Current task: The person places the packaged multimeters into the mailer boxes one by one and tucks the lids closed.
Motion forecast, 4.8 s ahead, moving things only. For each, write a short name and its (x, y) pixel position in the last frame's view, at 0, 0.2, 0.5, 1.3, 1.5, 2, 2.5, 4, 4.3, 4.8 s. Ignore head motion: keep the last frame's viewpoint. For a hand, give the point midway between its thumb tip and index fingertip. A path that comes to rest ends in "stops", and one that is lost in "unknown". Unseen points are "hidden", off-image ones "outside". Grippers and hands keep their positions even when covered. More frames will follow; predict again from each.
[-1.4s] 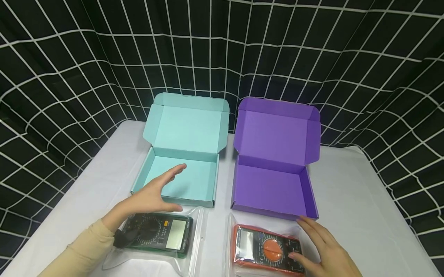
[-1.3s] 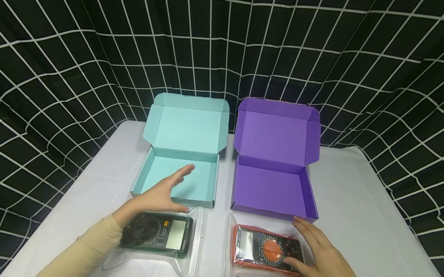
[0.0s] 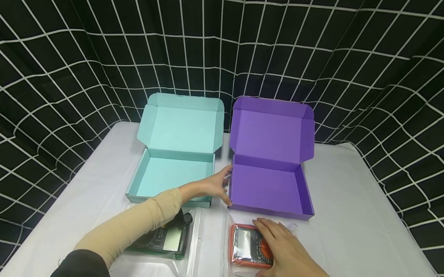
bagged red multimeter: (261, 248) (261, 247) (261, 247) (262, 247) (262, 247) (262, 247) (264, 247) (273, 229) (274, 222) (276, 208)
right hand: (258, 248) (257, 248) (258, 247) (259, 248) (259, 248) (258, 249) (258, 250) (273, 229) (273, 221) (276, 209)

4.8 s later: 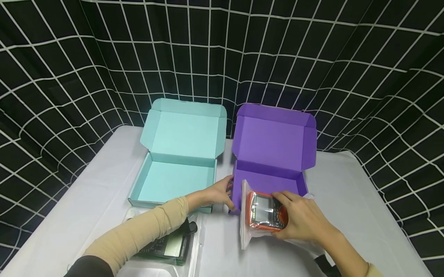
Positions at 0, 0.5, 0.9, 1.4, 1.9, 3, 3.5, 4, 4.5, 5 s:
bagged red multimeter: (278, 214) (278, 199) (276, 186) (274, 182) (270, 186) (270, 189) (274, 195) stops
right hand: (278, 214) (280, 201) (276, 188) (273, 182) (268, 187) (266, 190) (288, 156) (324, 153) (322, 157) (326, 168)

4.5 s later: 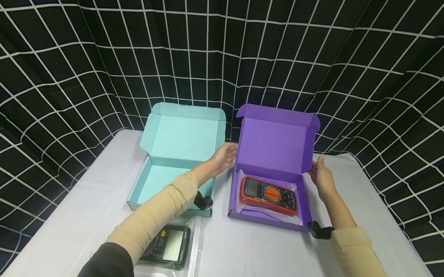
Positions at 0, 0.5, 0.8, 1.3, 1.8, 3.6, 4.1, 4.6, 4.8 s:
purple mailer box: (273, 168) (275, 171) (278, 181) (277, 189) (278, 190) (274, 194) (273, 196) stops
left hand: (239, 146) (239, 156) (238, 163) (237, 168) (238, 167) (238, 180) (237, 192) (237, 201) (238, 203)
right hand: (321, 159) (325, 170) (327, 179) unknown

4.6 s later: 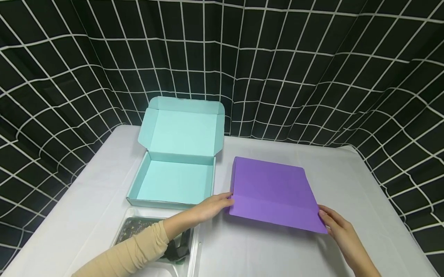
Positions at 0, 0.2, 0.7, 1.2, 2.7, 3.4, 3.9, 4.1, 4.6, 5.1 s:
left hand: (237, 196) (237, 198) (238, 204) (237, 207) (236, 207) (235, 210) (236, 200) stops
right hand: (322, 208) (323, 214) (321, 217) (321, 218) (322, 219) (319, 221) (314, 215) stops

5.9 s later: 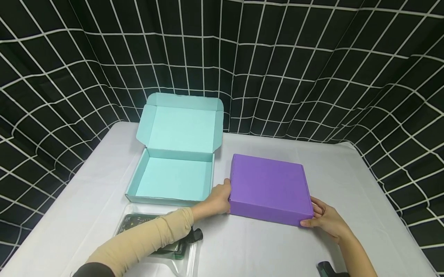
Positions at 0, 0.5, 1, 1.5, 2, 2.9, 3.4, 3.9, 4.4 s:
bagged green multimeter: (158, 250) (158, 250) (158, 250) (158, 250) (158, 250) (158, 250) (158, 250) (141, 235) (140, 238)
left hand: (234, 199) (233, 198) (236, 197) (218, 215) (176, 240) (168, 236) (166, 234) stops
right hand: (309, 211) (307, 212) (308, 208) (310, 190) (257, 188) (210, 187) (210, 188) unknown

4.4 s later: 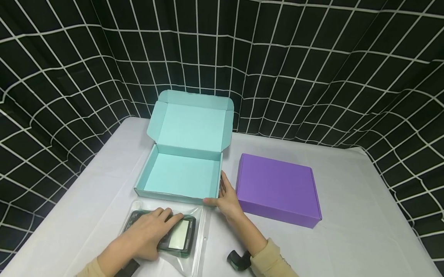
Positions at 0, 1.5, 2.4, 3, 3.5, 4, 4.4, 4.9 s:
bagged green multimeter: (158, 232) (155, 225) (178, 168) (180, 155) (184, 160) (182, 168) (183, 171) (182, 172)
left hand: (172, 231) (161, 221) (182, 167) (186, 152) (193, 159) (188, 167) (190, 172) (191, 173)

